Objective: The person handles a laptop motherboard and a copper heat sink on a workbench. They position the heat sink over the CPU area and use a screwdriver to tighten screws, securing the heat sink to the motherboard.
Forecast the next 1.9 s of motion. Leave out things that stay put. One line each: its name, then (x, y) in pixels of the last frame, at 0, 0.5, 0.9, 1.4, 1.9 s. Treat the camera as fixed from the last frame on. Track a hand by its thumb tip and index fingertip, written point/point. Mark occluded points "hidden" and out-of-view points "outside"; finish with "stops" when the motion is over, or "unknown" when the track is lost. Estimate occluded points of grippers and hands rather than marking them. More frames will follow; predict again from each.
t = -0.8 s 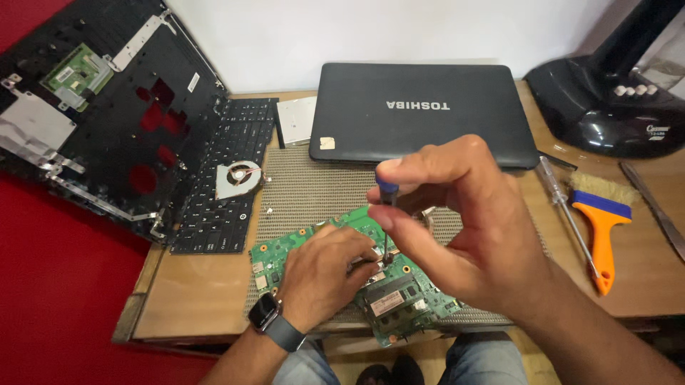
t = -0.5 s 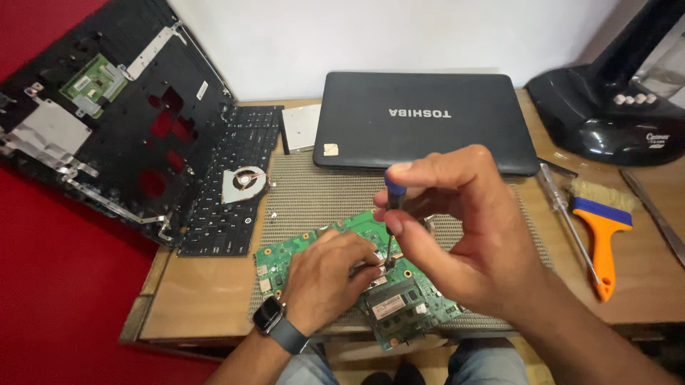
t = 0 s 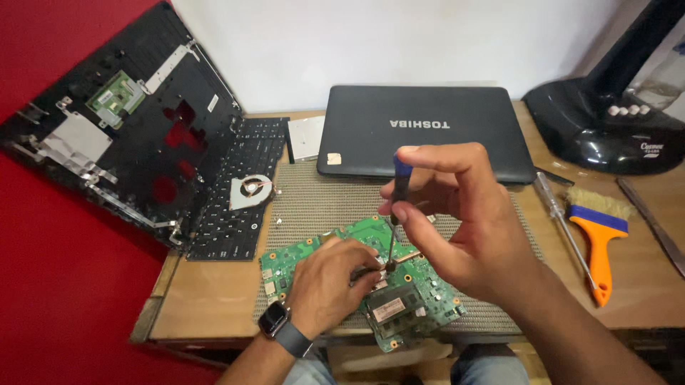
right hand: (401, 208)/(407, 160) (385, 207)/(394, 161) (395, 210)/(391, 170) (399, 192)/(390, 148) (400, 193)/(395, 132)

